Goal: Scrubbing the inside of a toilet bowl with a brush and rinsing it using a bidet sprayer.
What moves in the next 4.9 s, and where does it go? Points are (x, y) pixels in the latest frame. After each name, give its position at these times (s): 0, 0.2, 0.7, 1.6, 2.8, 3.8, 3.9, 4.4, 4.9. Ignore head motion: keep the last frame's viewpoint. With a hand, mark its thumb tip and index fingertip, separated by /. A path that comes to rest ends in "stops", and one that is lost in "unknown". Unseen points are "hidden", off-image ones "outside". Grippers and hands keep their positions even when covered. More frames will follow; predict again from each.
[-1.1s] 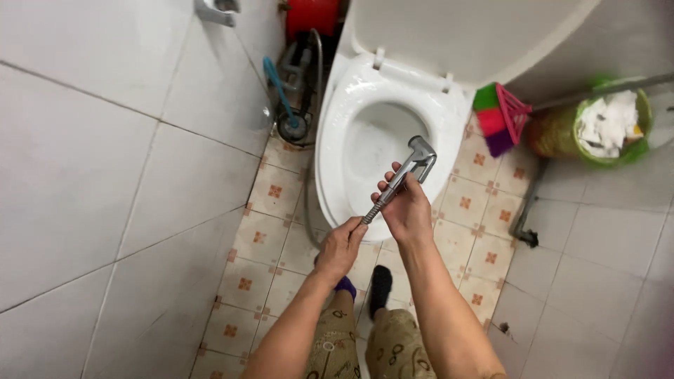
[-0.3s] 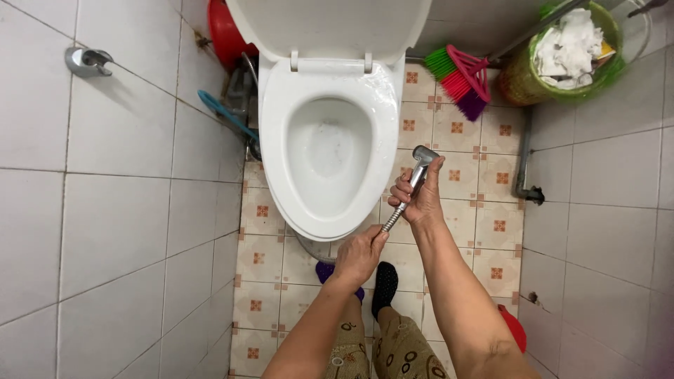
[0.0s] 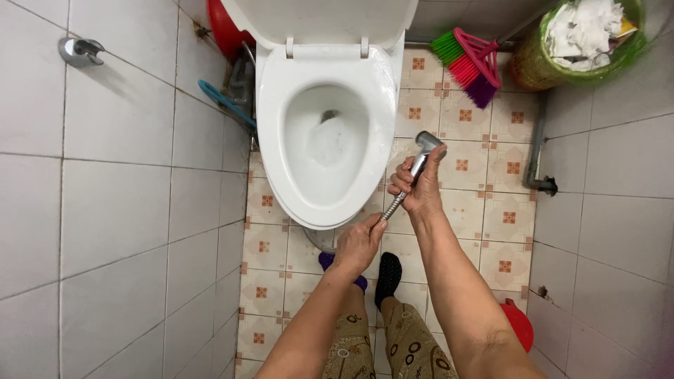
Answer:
chrome bidet sprayer with hose: (418, 164) (433, 171) (436, 175) (335, 152) (224, 183) (287, 201) (296, 202) (305, 201) (298, 195)
left hand: (383, 223)/(387, 221) (390, 224)/(393, 221) (396, 231)/(397, 226) (318, 219)/(325, 212) (248, 239)/(265, 239) (275, 245)/(286, 254) (280, 245)/(293, 252) (299, 243)/(311, 247) (296, 244)/(309, 245)
right hand: (447, 150)/(406, 169) (463, 158)/(419, 173) (468, 162)/(423, 178) (337, 131)/(321, 162) (191, 178)/(215, 201) (276, 182)/(281, 202) (285, 181)/(290, 203) (286, 182)/(298, 204) (280, 185)/(290, 203)

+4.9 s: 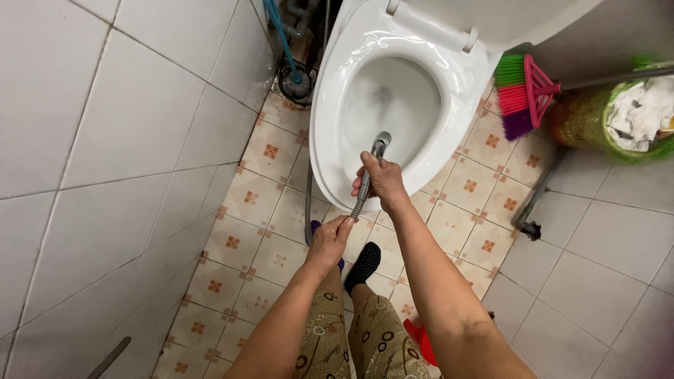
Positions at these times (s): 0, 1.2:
right hand: (362, 150)/(359, 172) (383, 142)/(365, 161)

